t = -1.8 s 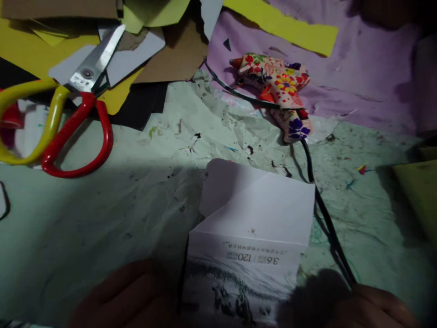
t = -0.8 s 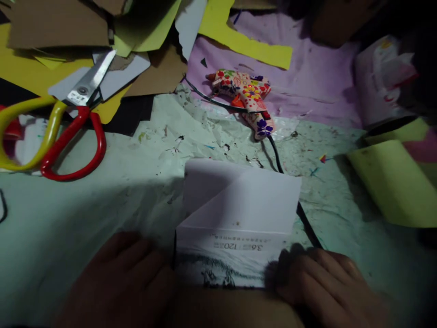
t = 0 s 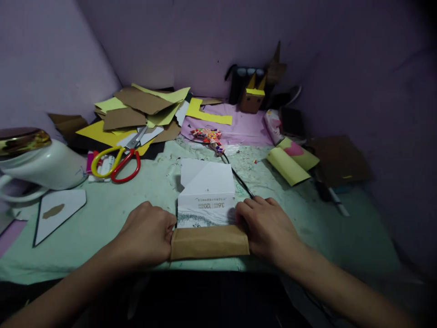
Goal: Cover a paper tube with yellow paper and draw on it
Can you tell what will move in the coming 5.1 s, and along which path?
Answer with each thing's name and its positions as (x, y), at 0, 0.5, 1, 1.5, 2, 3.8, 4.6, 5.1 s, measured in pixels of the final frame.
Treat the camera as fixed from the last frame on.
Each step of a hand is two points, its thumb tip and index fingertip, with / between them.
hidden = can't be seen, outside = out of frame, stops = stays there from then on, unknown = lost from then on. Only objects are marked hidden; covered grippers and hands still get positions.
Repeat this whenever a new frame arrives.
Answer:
partly rolled brown and white cardboard tube: (208, 217) (207, 217) (207, 216) (214, 228) (215, 206) (192, 190) (227, 193) (230, 196)
left hand: (165, 236)/(163, 243) (163, 232)/(161, 241) (167, 228)/(163, 238) (162, 225)/(172, 224) (181, 199)/(184, 208) (185, 209)/(184, 192) (213, 225)/(228, 190) (215, 215)/(222, 188)
right hand: (245, 230)/(239, 226) (244, 228)/(237, 223) (243, 229)/(235, 226) (250, 232)/(240, 232) (248, 218)/(243, 218) (250, 197)/(244, 182) (234, 209)/(221, 208) (241, 196)/(231, 206)

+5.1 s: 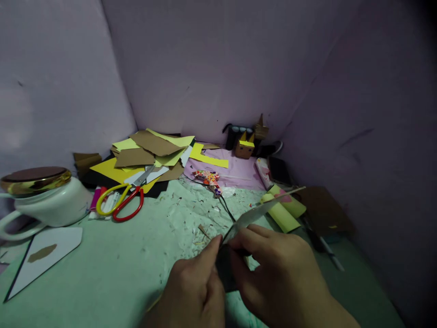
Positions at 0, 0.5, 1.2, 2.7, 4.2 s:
partly rolled brown and white cardboard tube: (231, 246) (218, 245) (199, 244) (211, 281) (202, 252)
left hand: (216, 266)/(222, 235) (213, 263)/(227, 249) (182, 258)/(181, 248) (188, 280)/(195, 261) (177, 280)/(165, 275)
right hand: (241, 248)/(232, 257) (228, 250)/(225, 257) (249, 246)/(246, 229) (225, 279)/(224, 282) (225, 276)/(221, 264)

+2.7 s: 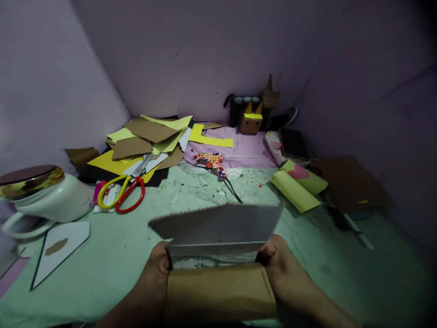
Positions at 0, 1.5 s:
partly rolled brown and white cardboard tube: (217, 269) (205, 241)
left hand: (193, 267)/(201, 248) (182, 268)/(169, 264)
right hand: (231, 268)/(230, 272) (229, 269)/(225, 254)

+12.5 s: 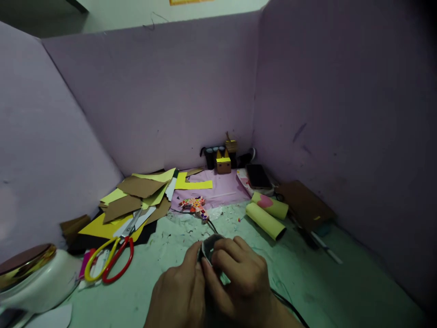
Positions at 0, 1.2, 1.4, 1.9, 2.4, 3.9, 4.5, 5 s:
partly rolled brown and white cardboard tube: (208, 255) (202, 252) (197, 255) (200, 252) (191, 272) (186, 260) (186, 261) (184, 263)
left hand: (199, 259)/(204, 243) (197, 249)/(206, 242) (193, 247)/(205, 244) (194, 250)/(203, 250) (189, 253)/(202, 255) (179, 243)/(179, 237) (157, 234)/(170, 229) (168, 248)/(165, 251)
right hand: (210, 258)/(211, 276) (206, 248)/(209, 256) (205, 247)/(207, 251) (205, 250)/(205, 252) (204, 253)/(198, 248) (205, 244)/(204, 219) (194, 262)/(195, 220) (189, 274)/(193, 233)

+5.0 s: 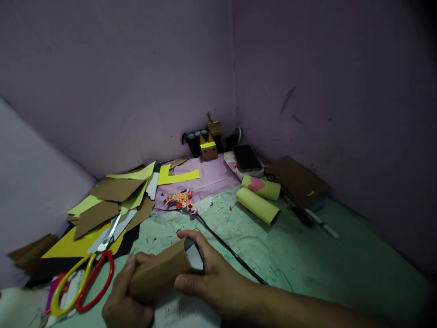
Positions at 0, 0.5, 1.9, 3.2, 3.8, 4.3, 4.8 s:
partly rolled brown and white cardboard tube: (167, 278) (170, 275) (175, 272) (172, 268) (167, 275) (200, 238) (176, 252)
right hand: (164, 307)/(176, 237) (164, 315)/(170, 253) (185, 250)/(191, 233) (190, 274)/(180, 238) (166, 305)/(165, 257) (195, 222)/(196, 229) (184, 243)/(187, 242)

